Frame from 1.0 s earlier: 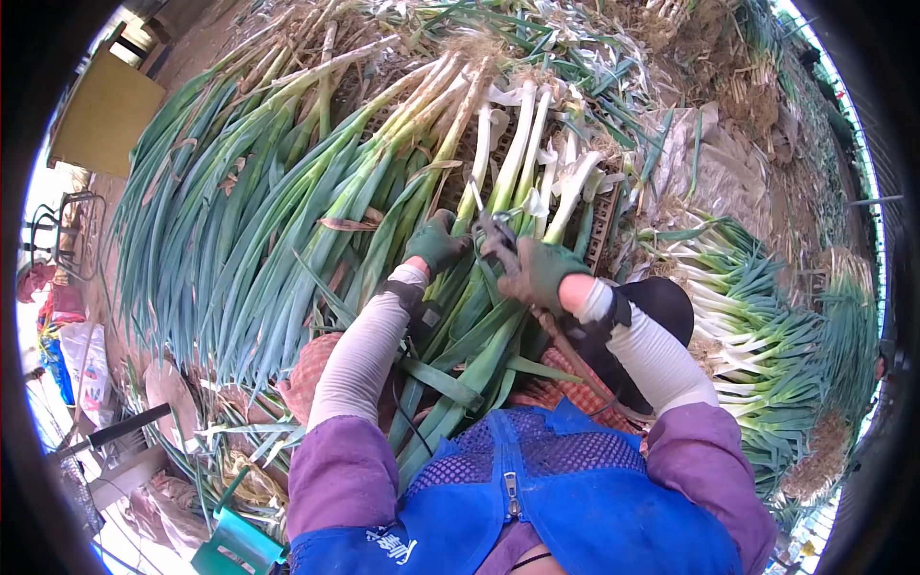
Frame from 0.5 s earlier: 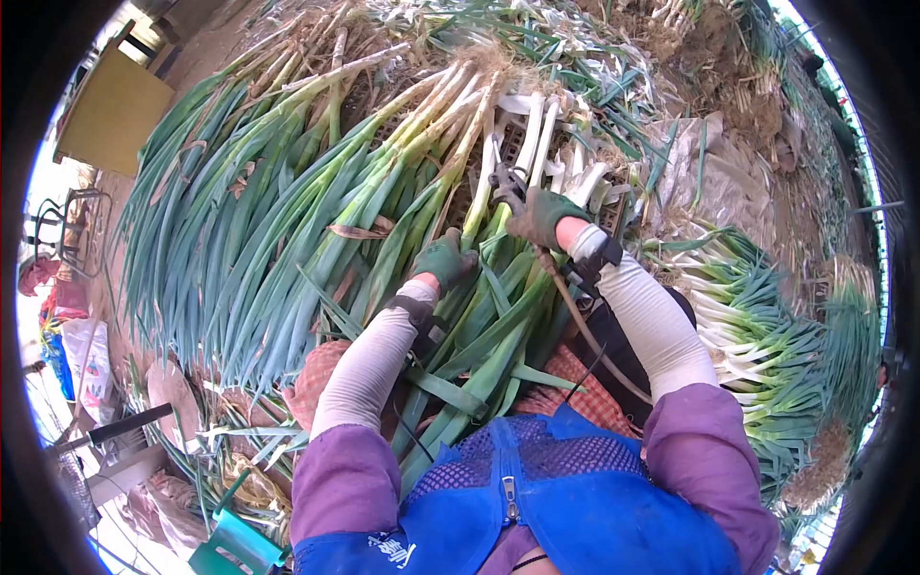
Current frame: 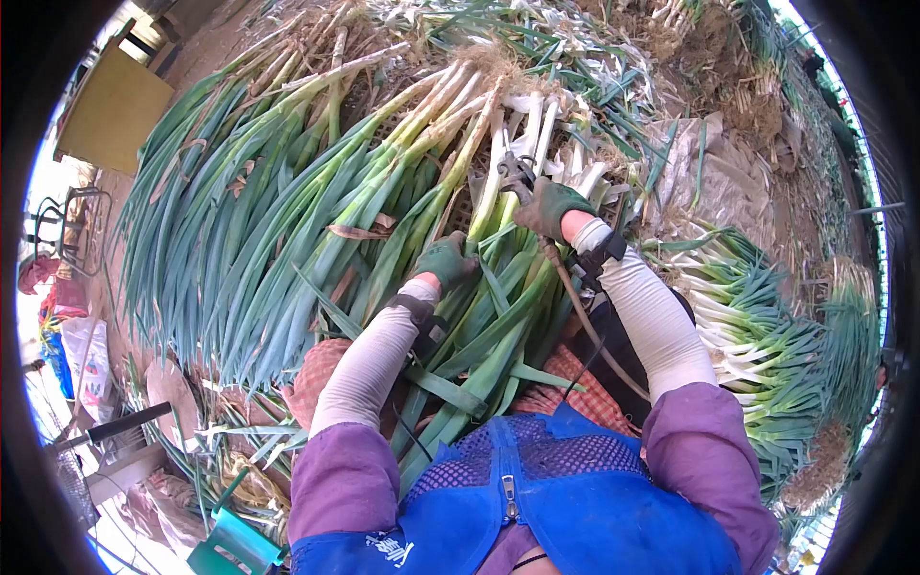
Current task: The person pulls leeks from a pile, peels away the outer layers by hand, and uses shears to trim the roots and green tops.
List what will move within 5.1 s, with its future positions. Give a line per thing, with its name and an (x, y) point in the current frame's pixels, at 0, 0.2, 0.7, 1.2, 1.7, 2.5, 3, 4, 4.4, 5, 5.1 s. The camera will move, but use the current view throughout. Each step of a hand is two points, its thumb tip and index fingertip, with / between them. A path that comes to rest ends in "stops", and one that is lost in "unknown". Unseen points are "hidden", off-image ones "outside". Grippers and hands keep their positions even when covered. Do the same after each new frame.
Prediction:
metal trimming tool with hose: (517, 178) (518, 182) (493, 262) (502, 241) (514, 226) (530, 159) (527, 210) (485, 210) (515, 248) (511, 248) (515, 212)
long green and white leek: (428, 218) (428, 218) (433, 226) (446, 219) (455, 229) (464, 223) (456, 227) (457, 236) (457, 236) hidden hidden
long green and white leek: hidden hidden (375, 206) (375, 206) (375, 206) (375, 206) (375, 206) (425, 217) (435, 231) (451, 226) (451, 226)
left hand: (474, 257)/(463, 241) (482, 263)/(473, 250) (439, 241)/(419, 224) (444, 205)/(437, 216) (446, 215)/(439, 224) (458, 224)/(447, 234) (441, 242)/(447, 223) (427, 230)/(407, 207) (442, 249)/(410, 212) (454, 234)/(428, 207) (455, 235)/(427, 208)
right hand: (519, 212)/(539, 200) (521, 216)/(541, 206) (504, 308)/(526, 283) (506, 281)/(529, 260) (513, 267)/(538, 250) (525, 183)/(551, 188) (525, 253)/(545, 249) (485, 244)/(507, 234) (517, 285)/(536, 276) (511, 280)/(530, 272) (504, 242)/(522, 245)

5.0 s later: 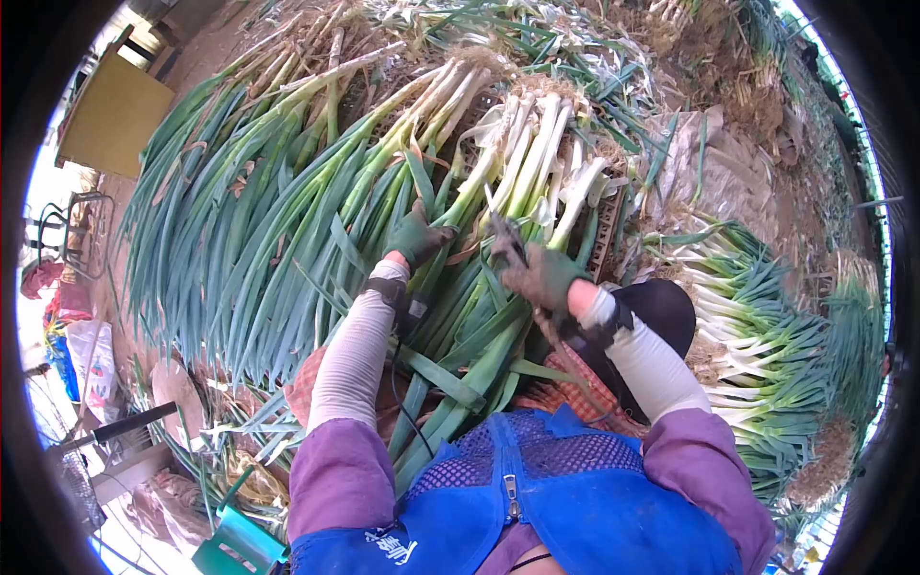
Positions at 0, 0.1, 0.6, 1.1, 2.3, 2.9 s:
metal trimming tool with hose: (507, 241) (511, 206) (511, 200) (518, 157) (512, 226) (532, 245)
long green and white leek: (447, 221) (448, 222) (453, 219) (458, 220) (416, 221) (416, 221)
left hand: (451, 230)/(426, 203) (452, 230)/(425, 204) (456, 232)/(437, 202) (458, 235)/(442, 224) (414, 212)/(399, 195) (397, 206)/(379, 192)
right hand: (507, 274)/(528, 266) (500, 236)/(519, 239) (509, 226)/(518, 219) (506, 180)/(526, 188) (511, 266)/(532, 254) (524, 280)/(528, 240)

